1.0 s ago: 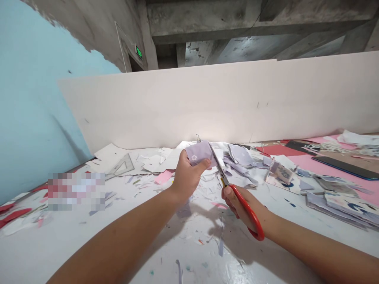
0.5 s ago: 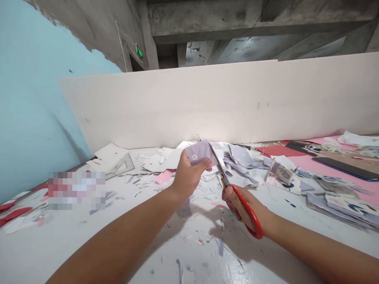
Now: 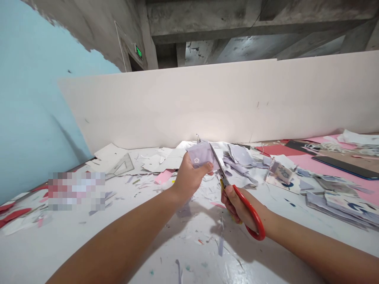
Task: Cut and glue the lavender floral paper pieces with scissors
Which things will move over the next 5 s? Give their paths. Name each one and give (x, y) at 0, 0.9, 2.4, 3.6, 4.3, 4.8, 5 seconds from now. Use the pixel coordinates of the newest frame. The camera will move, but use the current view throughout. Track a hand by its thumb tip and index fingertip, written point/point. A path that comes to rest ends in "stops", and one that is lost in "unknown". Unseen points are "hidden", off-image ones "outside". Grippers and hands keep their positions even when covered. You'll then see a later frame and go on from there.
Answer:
left hand: (212, 162)/(203, 154) (210, 160)/(203, 154) (193, 147)/(197, 149) (195, 151)/(196, 154) stops

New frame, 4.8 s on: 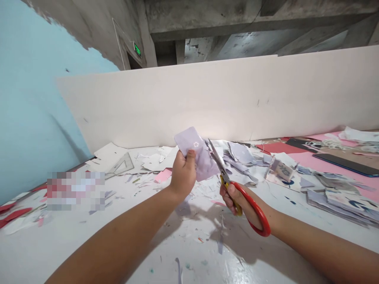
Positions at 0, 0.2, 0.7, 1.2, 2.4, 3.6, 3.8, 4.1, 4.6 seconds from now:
red and yellow handled scissors: (229, 182) (229, 180) (252, 169) (242, 174) (228, 182) stops
lavender floral paper piece: (196, 153) (198, 155) (218, 172) (204, 160) (201, 157) (198, 156) (199, 156) (201, 158) (202, 158)
left hand: (193, 149)/(195, 152) (192, 149)/(194, 152) (221, 170)/(218, 167) (212, 162)/(205, 154) (210, 159)/(202, 152) (197, 150)/(197, 151) (199, 152)/(199, 152) stops
right hand: (227, 184)/(227, 199) (225, 181)/(228, 195) (228, 178)/(239, 179) (225, 183)/(229, 186) (226, 184)/(227, 200) (226, 187)/(224, 201) (224, 188)/(223, 202) (223, 187)/(226, 202) (222, 184)/(229, 204)

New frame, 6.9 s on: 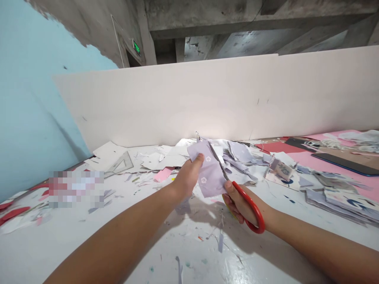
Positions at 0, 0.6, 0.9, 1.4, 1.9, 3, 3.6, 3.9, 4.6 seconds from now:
red and yellow handled scissors: (229, 181) (232, 182) (233, 179) (232, 179) (232, 178) (252, 164) (253, 162) (248, 164) (231, 179)
lavender floral paper piece: (208, 168) (209, 170) (213, 173) (214, 174) (214, 175) (223, 211) (217, 187) (209, 170) (213, 172)
left hand: (202, 153)/(207, 157) (207, 159)/(211, 167) (212, 161)/(215, 169) (213, 163)/(211, 176) (213, 164)/(212, 175) (232, 198)/(233, 196) (222, 177)/(220, 172) (211, 162)/(209, 159) (210, 158)/(208, 158)
right hand: (222, 183)/(232, 204) (229, 179)/(234, 203) (231, 178)/(234, 201) (226, 184)/(230, 199) (227, 180)/(235, 199) (232, 169)/(240, 174) (232, 172)/(242, 172) (237, 171)/(232, 174) (228, 182)/(232, 203)

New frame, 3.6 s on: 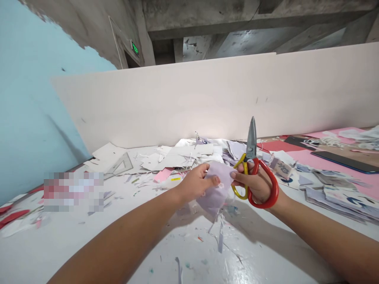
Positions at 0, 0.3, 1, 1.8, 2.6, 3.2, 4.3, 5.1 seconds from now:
red and yellow handled scissors: (251, 162) (246, 164) (229, 179) (229, 179) (229, 178) (231, 176) (238, 169) (225, 181)
lavender floral paper piece: (216, 188) (208, 170) (211, 172) (211, 173) (212, 175) (214, 179) (215, 183) (198, 161)
left hand: (221, 178)/(218, 172) (210, 162)/(207, 160) (208, 159)/(206, 158) (208, 161)/(206, 159) (209, 163)/(207, 161) (211, 165)/(209, 163) (218, 176)/(213, 165) (201, 154)/(195, 147)
right hand: (231, 172)/(240, 172) (235, 171)/(231, 174) (226, 182)/(231, 204) (225, 181)/(234, 206) (228, 181)/(231, 200) (224, 179)/(233, 200) (223, 179)/(228, 187) (222, 186)/(220, 198)

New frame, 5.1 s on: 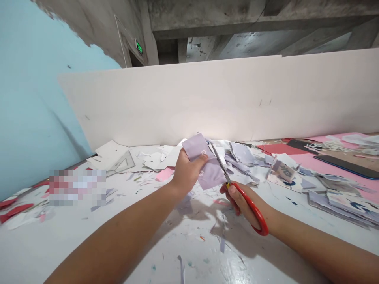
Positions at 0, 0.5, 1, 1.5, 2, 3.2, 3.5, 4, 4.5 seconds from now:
red and yellow handled scissors: (230, 181) (229, 183) (229, 183) (229, 184) (233, 183) (238, 160) (232, 153) (228, 168) (221, 172)
lavender floral paper piece: (204, 161) (204, 162) (204, 162) (205, 163) (210, 168) (214, 167) (211, 164) (198, 148) (197, 148)
left hand: (206, 153)/(200, 147) (208, 155)/(198, 148) (207, 154)/(199, 148) (207, 156)/(200, 150) (213, 161)/(207, 154) (217, 159)/(210, 153) (217, 166)/(214, 162) (203, 145)/(198, 144) (201, 145)/(197, 144)
right hand: (228, 185)/(224, 198) (225, 186)/(226, 201) (224, 184)/(234, 203) (226, 186)/(235, 203) (229, 184)/(234, 203) (221, 174)/(226, 174) (218, 164)/(223, 168) (223, 170)/(221, 181) (219, 175)/(217, 189)

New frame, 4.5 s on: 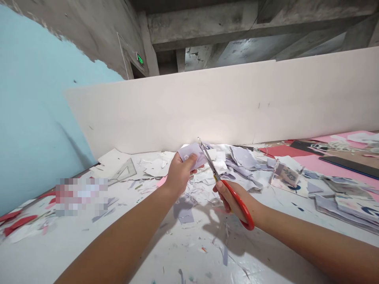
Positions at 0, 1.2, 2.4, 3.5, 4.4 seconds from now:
red and yellow handled scissors: (218, 179) (217, 179) (217, 180) (217, 179) (231, 196)
lavender floral paper piece: (193, 155) (192, 157) (195, 159) (183, 152) (214, 176)
left hand: (197, 153)/(194, 152) (198, 155)/(195, 153) (200, 158)/(198, 156) (184, 151)/(182, 152) (209, 167)/(215, 176)
right hand: (216, 183)/(215, 196) (213, 182)/(220, 198) (216, 182)/(219, 200) (213, 184)/(220, 198) (230, 173)/(225, 174)

